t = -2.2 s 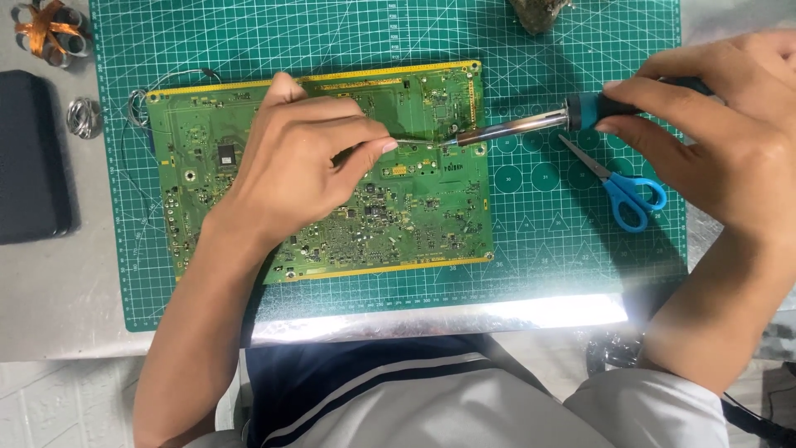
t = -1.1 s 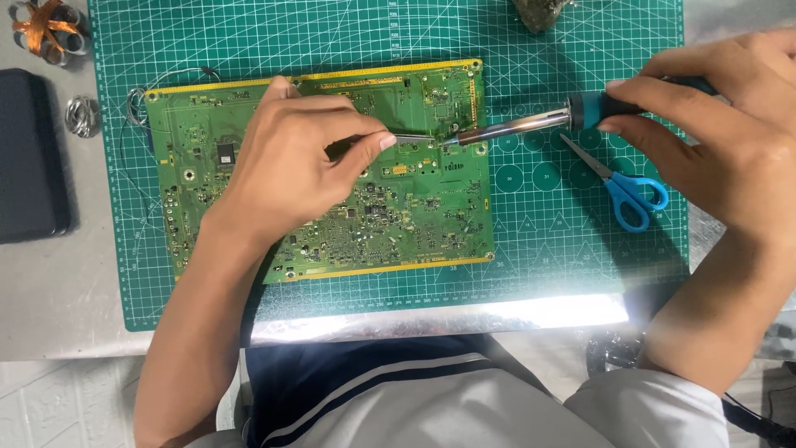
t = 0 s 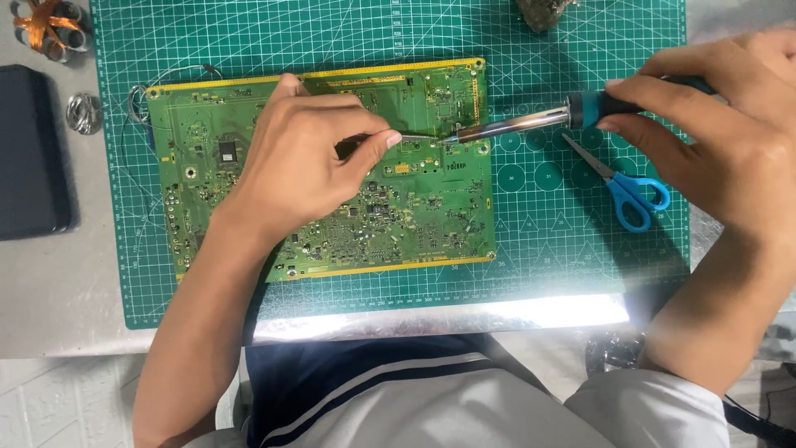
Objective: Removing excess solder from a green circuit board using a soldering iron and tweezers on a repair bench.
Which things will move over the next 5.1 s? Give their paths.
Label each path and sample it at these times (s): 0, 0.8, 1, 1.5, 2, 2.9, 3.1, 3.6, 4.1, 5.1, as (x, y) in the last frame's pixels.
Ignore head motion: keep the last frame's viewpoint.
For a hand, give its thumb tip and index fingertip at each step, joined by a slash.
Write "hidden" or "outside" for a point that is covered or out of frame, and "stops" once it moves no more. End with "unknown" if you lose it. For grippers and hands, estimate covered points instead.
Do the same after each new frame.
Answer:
right hand: (601, 110)/(615, 80) (591, 108)/(603, 87) (595, 106)/(605, 84) (590, 106)/(603, 84) (589, 110)/(601, 87) (597, 101)/(606, 81) stops

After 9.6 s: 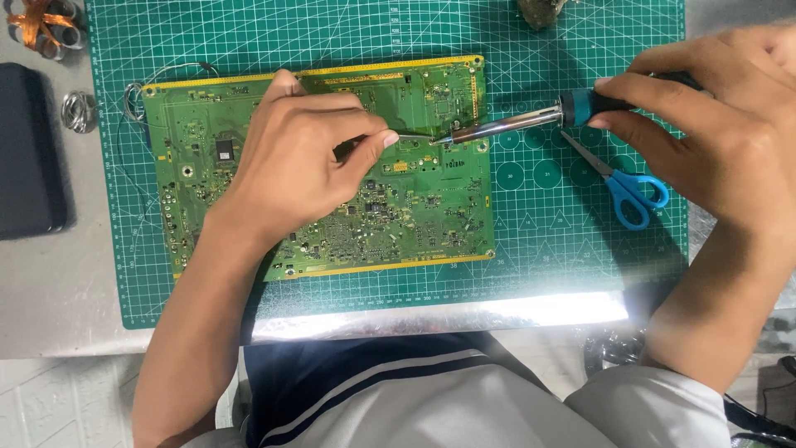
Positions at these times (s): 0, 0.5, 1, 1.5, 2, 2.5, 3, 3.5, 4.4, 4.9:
teal and black soldering iron: (581, 106) (581, 106) (580, 106) (580, 106) (583, 104) (582, 105) (587, 103) (593, 101) stops
right hand: (591, 103)/(601, 78) (592, 100)/(603, 74) (593, 101)/(600, 81) (592, 100)/(599, 78) (592, 98)/(601, 80) (590, 98)/(600, 78) (594, 101)/(605, 77) (601, 104)/(612, 73) (605, 100)/(620, 70) (606, 101)/(620, 69)

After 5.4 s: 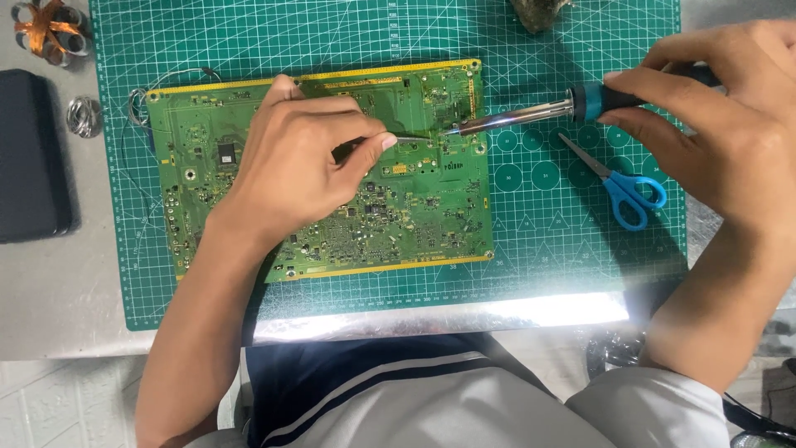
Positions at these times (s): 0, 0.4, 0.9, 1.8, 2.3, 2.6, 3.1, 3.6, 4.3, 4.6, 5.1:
teal and black soldering iron: (593, 101) (593, 101) (595, 100) outside outside outside outside (715, 0) outside stops
metal tweezers: (364, 138) (364, 138) (364, 137) (359, 121) (358, 119) (359, 117) (357, 109) (356, 104) (354, 105) (358, 108) (189, 16)
left hand: (388, 138)/(381, 151) (388, 140)/(381, 150) (388, 141)/(385, 144) (379, 120)/(373, 122) (377, 120)/(372, 114) (377, 118)/(372, 115) (376, 113)/(370, 110) (373, 108)/(368, 102) (371, 113)/(367, 106) (373, 115)/(372, 107) (210, 53)/(208, 48)
right hand: (602, 107)/(616, 73) (602, 105)/(615, 75) (603, 103)/(616, 73) (767, 9)/outside (713, 22)/outside (715, 15)/outside (750, 11)/outside (711, 25)/outside (514, 191)/(495, 173) (512, 192)/(495, 171) (542, 140)/(537, 124)

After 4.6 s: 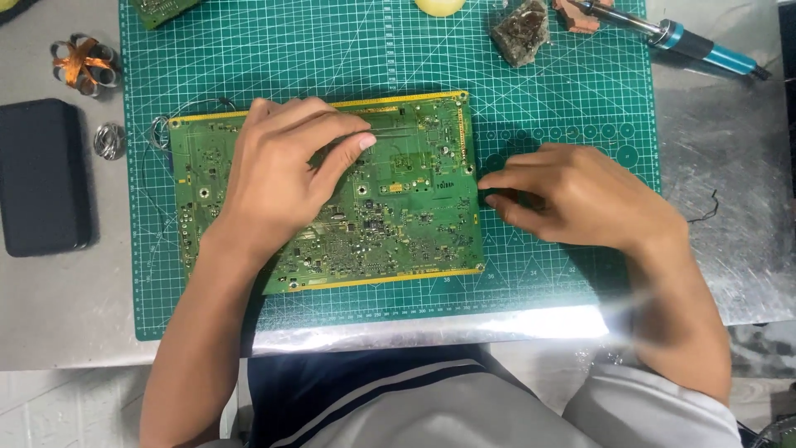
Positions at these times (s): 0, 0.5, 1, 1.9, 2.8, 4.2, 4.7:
metal tweezers: (354, 133) (218, 62) outside (4, 41) (55, 42) (93, 33) (281, 112)
left hand: (368, 140)/(368, 133) (233, 90)/(231, 86) outside outside (29, 51)/(40, 23) (78, 50)/(91, 31) (295, 114)/(301, 112)
right hand: (495, 208)/(480, 189) (519, 161)/(514, 147) (531, 146)/(527, 133) (533, 167)/(529, 160) (519, 177)/(515, 164) (537, 164)/(534, 159) (526, 170)/(526, 163)

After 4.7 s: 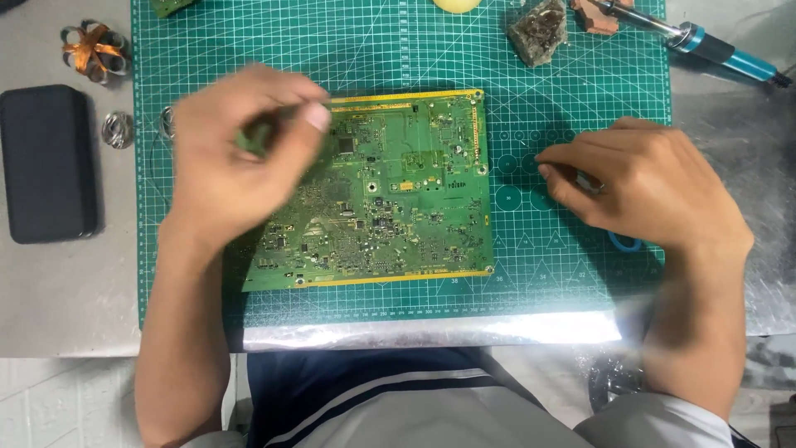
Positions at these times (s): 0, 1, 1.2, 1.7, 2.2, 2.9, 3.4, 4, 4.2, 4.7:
metal tweezers: (305, 106) (365, 179) (367, 174) (371, 175) (358, 161) (356, 162) (389, 176) (115, 109) outside (49, 78)
left hand: (319, 108)/(324, 106) (378, 180)/(378, 182) (379, 176)/(381, 173) (385, 174)/(385, 177) (371, 156)/(369, 155) (370, 157)/(367, 163) (399, 172)/(390, 188) (170, 60)/(184, 65) outside/(9, 61) (91, 59)/(108, 68)
right hand: (547, 173)/(546, 166) (544, 176)/(541, 164) (546, 178)/(541, 162) (546, 181)/(543, 162) (547, 181)/(544, 162) (545, 178)/(542, 162) (543, 180)/(542, 165) (561, 164)/(562, 157) (568, 176)/(574, 161) (564, 179)/(560, 155)

